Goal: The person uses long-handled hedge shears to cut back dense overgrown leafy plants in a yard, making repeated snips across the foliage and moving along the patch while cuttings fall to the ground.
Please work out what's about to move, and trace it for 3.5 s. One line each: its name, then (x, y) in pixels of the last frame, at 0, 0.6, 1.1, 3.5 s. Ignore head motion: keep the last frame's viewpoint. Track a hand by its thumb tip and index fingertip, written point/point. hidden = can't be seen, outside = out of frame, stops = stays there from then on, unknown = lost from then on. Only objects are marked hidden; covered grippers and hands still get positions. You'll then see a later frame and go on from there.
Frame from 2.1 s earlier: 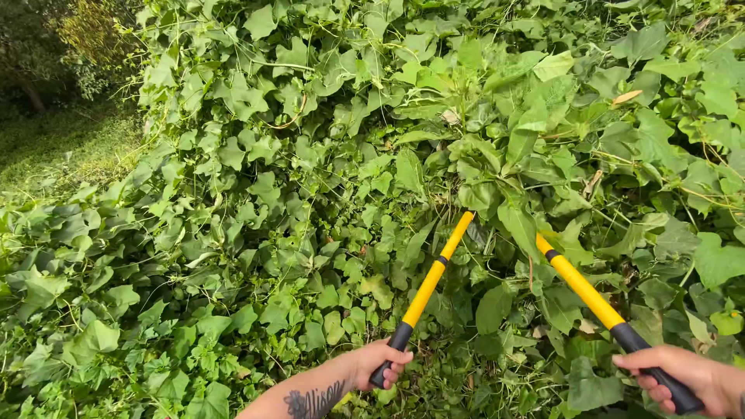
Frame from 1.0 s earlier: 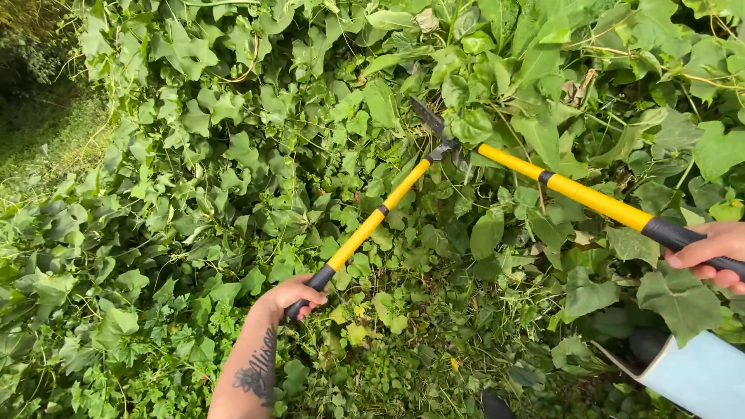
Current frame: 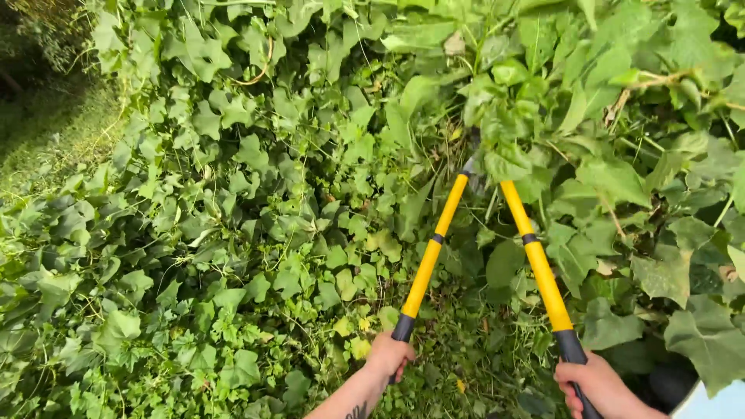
yellow-handled hedge shears: (484, 161) (481, 152) (482, 199) (352, 396)
left hand: (413, 355)/(408, 350) (394, 342)/(387, 330) (409, 370)/(406, 358) outside
right hand: (555, 362)/(563, 359) (574, 363)/(580, 361) (539, 394)/(548, 395) outside

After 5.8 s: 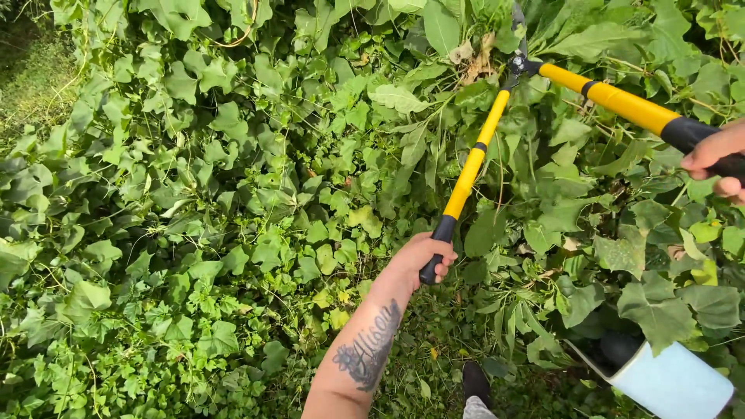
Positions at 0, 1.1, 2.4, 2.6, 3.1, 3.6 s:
yellow-handled hedge shears: (519, 65) (449, 165) (419, 245) (435, 218) (466, 193) (462, 326)
left hand: (454, 254)/(446, 248) (313, 323)/(321, 309) (319, 361)/(323, 351) (308, 312)/(316, 302) (413, 316)/(410, 308) outside
right hand: (689, 169)/(706, 179) (641, 318)/(628, 299) (509, 367)/(508, 365) (570, 337)/(557, 333) (481, 305)/(487, 305) outside

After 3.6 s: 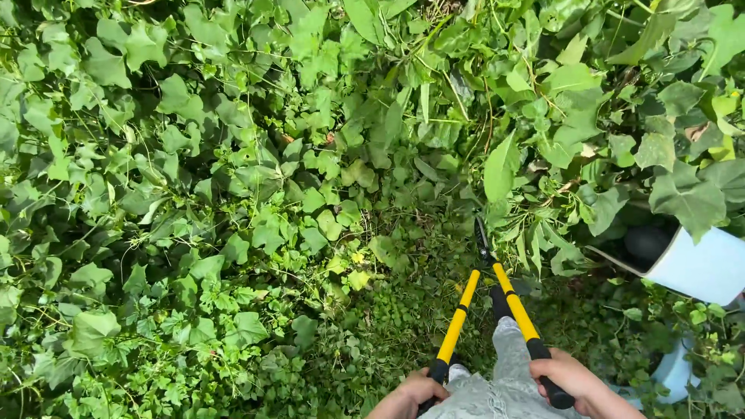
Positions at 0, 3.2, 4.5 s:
yellow-handled hedge shears: (485, 254) (524, 123) (333, 48)
left hand: (451, 396)/(445, 379) (354, 290)/(355, 269) (359, 260)/(324, 186)
right hand: (531, 370)/(536, 369) outside outside

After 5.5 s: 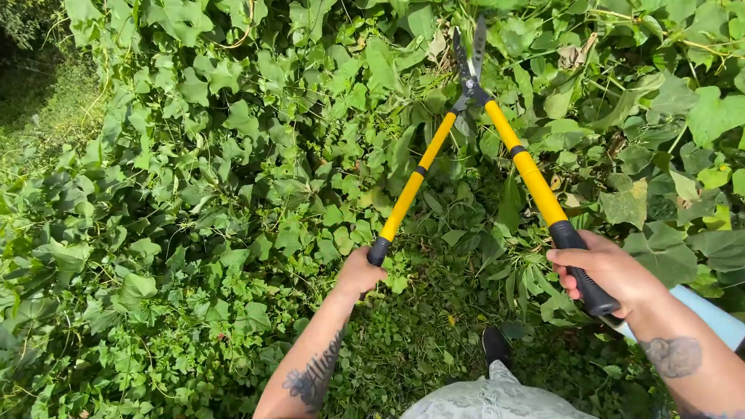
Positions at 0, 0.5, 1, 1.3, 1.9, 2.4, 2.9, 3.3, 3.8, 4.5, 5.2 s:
yellow-handled hedge shears: (470, 88) (489, 126) (480, 149) (478, 141) (505, 123) (317, 8) (405, 136) (431, 135) (417, 93) (406, 136) (438, 183)
left hand: (384, 274)/(377, 257) (464, 334)/(451, 322) (411, 340)/(405, 327) (399, 294)/(394, 287) (456, 298)/(447, 285) (388, 273)/(375, 259) (387, 349)/(379, 331) (403, 320)/(398, 305) (386, 254)/(385, 247) (360, 285)/(359, 276) (311, 292)/(319, 278)
right hand: (551, 256)/(557, 252) (535, 320)/(543, 308) (614, 334)/(608, 316) (626, 256)/(609, 248) (565, 286)/(566, 278) (464, 240)/(459, 200) (546, 298)/(539, 270) (558, 237)/(562, 235) (526, 110)/(534, 111) (500, 224)/(503, 221) (578, 348)/(572, 332)

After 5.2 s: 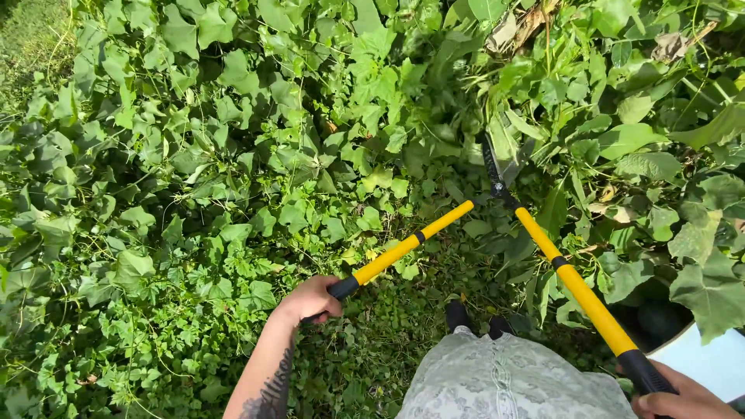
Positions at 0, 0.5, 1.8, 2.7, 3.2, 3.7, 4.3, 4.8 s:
yellow-handled hedge shears: (498, 189) (483, 164) (464, 162) (478, 182) (376, 222) outside (356, 319) (445, 147)
left hand: (341, 314)/(347, 292) (330, 275)/(333, 259) (446, 360)/(432, 341) (475, 376)/(458, 352) outside unknown
right hand: (633, 400)/(623, 372) (613, 318)/(590, 307) (532, 346)/(538, 330) (562, 359)/(572, 346) outside outside (501, 379)/(505, 366) (523, 232)/(531, 237)

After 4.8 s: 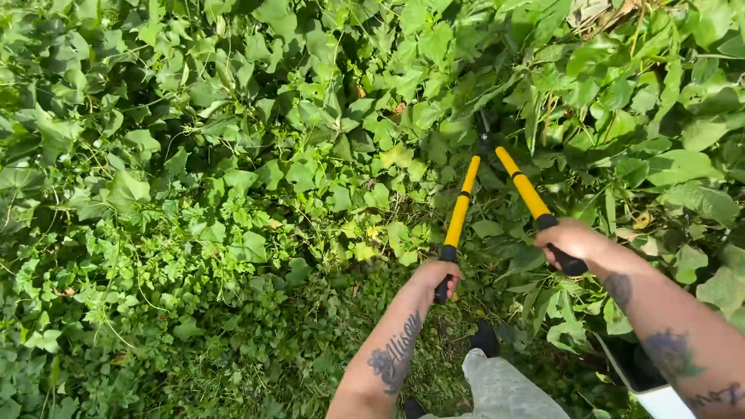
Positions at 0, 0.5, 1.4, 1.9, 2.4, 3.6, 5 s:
yellow-handled hedge shears: (485, 140) (476, 240) (572, 78) outside (616, 3) outside (508, 178)
left hand: (453, 278)/(447, 275) (362, 367)/(363, 357) (346, 226)/(356, 215) (397, 139)/(403, 134) (459, 207)/(451, 194) (430, 164)/(424, 160) (367, 308)/(367, 299)
right hand: (545, 239)/(551, 245) (600, 379)/(603, 369) outside outside (600, 231)/(609, 228) (625, 209)/(632, 203) unknown

